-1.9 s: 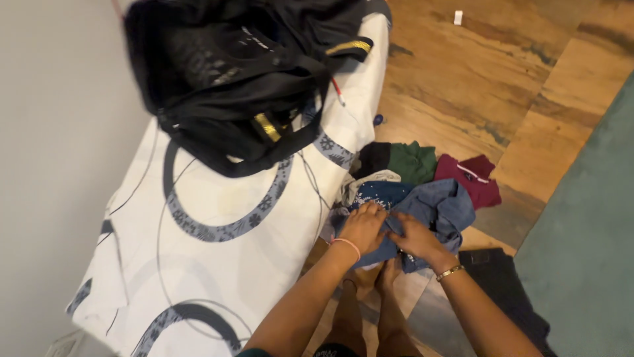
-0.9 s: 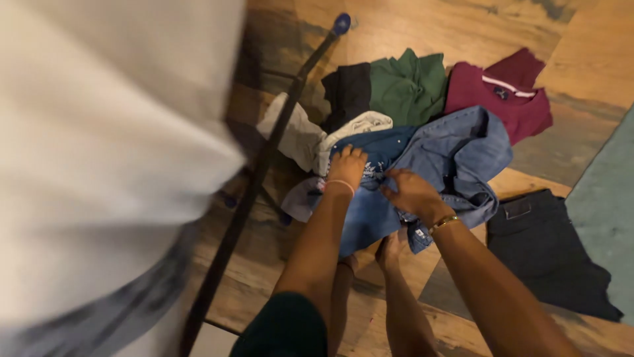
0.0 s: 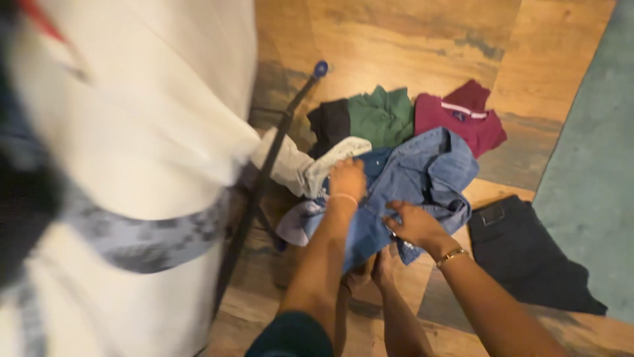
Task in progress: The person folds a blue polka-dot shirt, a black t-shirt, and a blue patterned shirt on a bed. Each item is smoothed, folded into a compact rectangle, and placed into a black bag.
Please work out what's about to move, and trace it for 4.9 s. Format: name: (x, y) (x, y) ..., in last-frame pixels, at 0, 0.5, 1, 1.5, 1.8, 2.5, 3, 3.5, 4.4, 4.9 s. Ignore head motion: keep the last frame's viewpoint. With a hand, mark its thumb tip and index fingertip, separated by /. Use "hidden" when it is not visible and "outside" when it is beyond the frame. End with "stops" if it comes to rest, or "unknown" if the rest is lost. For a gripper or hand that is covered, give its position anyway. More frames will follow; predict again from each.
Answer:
blue shirt with white floral embroidery: (369, 167) (351, 164) (422, 148) (428, 211) (480, 249) outside outside (191, 306) (180, 288) outside
left hand: (361, 174)/(357, 167) (323, 174)/(317, 169) (445, 240)/(445, 226) unknown
right hand: (386, 222)/(390, 208) (385, 251)/(388, 236) (468, 206)/(466, 202) outside unknown

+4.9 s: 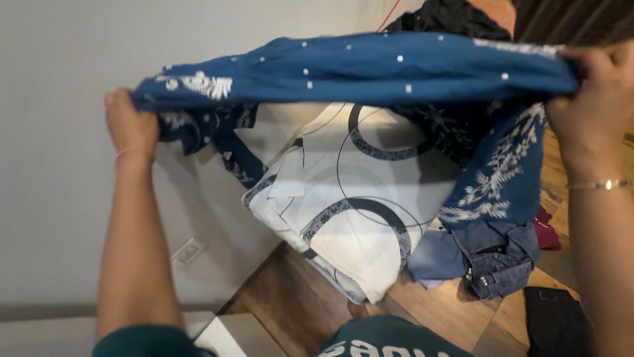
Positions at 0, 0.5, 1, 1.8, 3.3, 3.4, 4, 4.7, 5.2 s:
blue shirt with white floral embroidery: (371, 74) (372, 180) (374, 185) (361, 189) (366, 179) (367, 175) (350, 181) (350, 205) (349, 208)
left hand: (148, 111)/(141, 102) (209, 226)/(198, 228) (223, 226)/(214, 225) (326, 245)/(326, 220) (300, 209)/(307, 190) (256, 208)/(259, 185) (251, 204)/(253, 197) (217, 233)/(211, 227) (290, 209)/(293, 202)
right hand: (567, 105)/(566, 79) (506, 234)/(489, 219) (519, 203)/(526, 200) (435, 225)/(449, 205) (381, 182)/(375, 171) (346, 196)/(341, 190) (278, 200)/(270, 190) (415, 172)/(410, 157) (388, 216)/(382, 200)

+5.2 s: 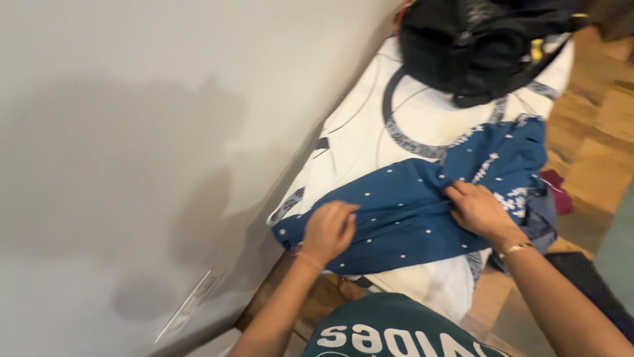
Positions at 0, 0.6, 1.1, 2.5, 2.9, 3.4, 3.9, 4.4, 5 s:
blue shirt with white floral embroidery: (416, 208) (436, 199) (430, 208) (440, 117) (427, 123) (400, 142) (394, 153) (388, 166) (392, 171)
left hand: (351, 218)/(353, 209) (413, 207)/(412, 181) (423, 208)/(421, 179) (378, 145)/(348, 123) (326, 198)/(292, 190) (314, 243)/(294, 224) (316, 265)/(304, 246) (322, 308)/(319, 285) (273, 313)/(270, 294)
right hand: (454, 210)/(446, 194) (546, 159)/(537, 155) (564, 227)/(554, 217) (530, 50)/outside (420, 198)/(390, 165) (396, 224)/(376, 182) (359, 256)/(322, 234) (357, 241)/(323, 225) (375, 235)/(365, 210)

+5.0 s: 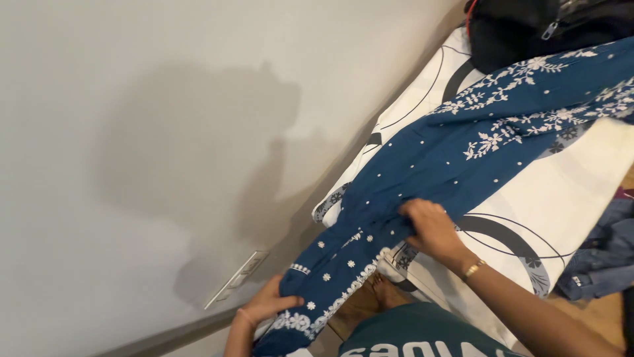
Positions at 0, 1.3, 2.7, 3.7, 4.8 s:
blue shirt with white floral embroidery: (436, 174) (481, 146) (485, 145) (499, 171) (495, 168)
left hand: (299, 301)/(298, 283) (352, 214)/(334, 198) (379, 206)/(370, 200) (438, 225)/(446, 208) (338, 181)/(335, 168)
right hand: (411, 239)/(402, 211) (485, 195)/(503, 174) (486, 220)/(491, 211) (500, 201)/(462, 217) (442, 229)/(443, 204)

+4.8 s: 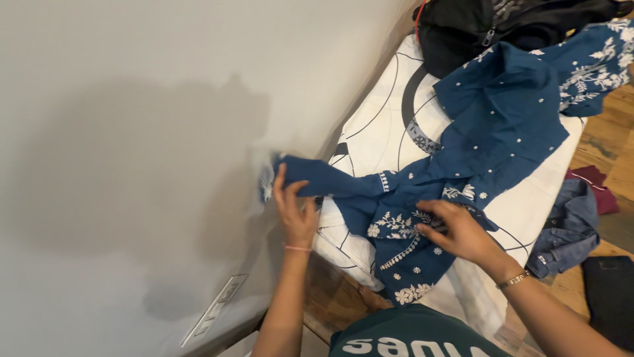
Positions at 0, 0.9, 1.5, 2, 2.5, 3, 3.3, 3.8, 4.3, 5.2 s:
blue shirt with white floral embroidery: (461, 169) (462, 166) (467, 164) (422, 177) (461, 151) (453, 152) (458, 149) (458, 149) (395, 198) (465, 166)
left hand: (315, 197)/(311, 185) (363, 240)/(337, 222) (390, 218)/(379, 199) (350, 230)/(337, 209) (396, 182)/(374, 161) (374, 195)/(336, 178) (364, 174)/(354, 162) (372, 187)/(365, 182) (311, 223)/(299, 217) (453, 122)/(437, 108)
right hand: (420, 231)/(418, 206) (485, 180)/(502, 142) (413, 216)/(411, 197) (368, 238)/(345, 250) (515, 170)/(461, 170) (455, 167)/(452, 169) (481, 137)/(481, 125) (425, 188)/(430, 185) (369, 237)/(367, 240) (488, 171)/(490, 164)

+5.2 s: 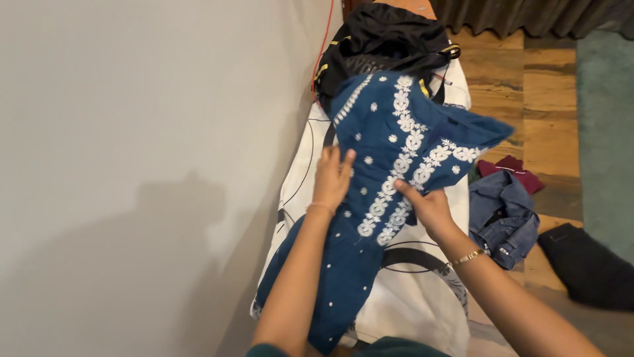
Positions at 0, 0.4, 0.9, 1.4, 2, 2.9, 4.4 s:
blue shirt with white floral embroidery: (381, 188) (385, 212) (397, 80) (381, 265) (382, 231) (382, 230) (382, 239)
left hand: (354, 158)/(341, 149) (382, 193)/(363, 195) (374, 96)/(371, 83) (349, 225)/(356, 206) (374, 300)/(367, 260) (362, 297)/(356, 258) (335, 231)/(341, 232)
right hand: (399, 187)/(402, 179) (417, 205)/(421, 207) (446, 67)/(427, 52) (401, 248)/(399, 237) (422, 251)/(417, 252) (409, 247)/(409, 246) (423, 233)/(427, 232)

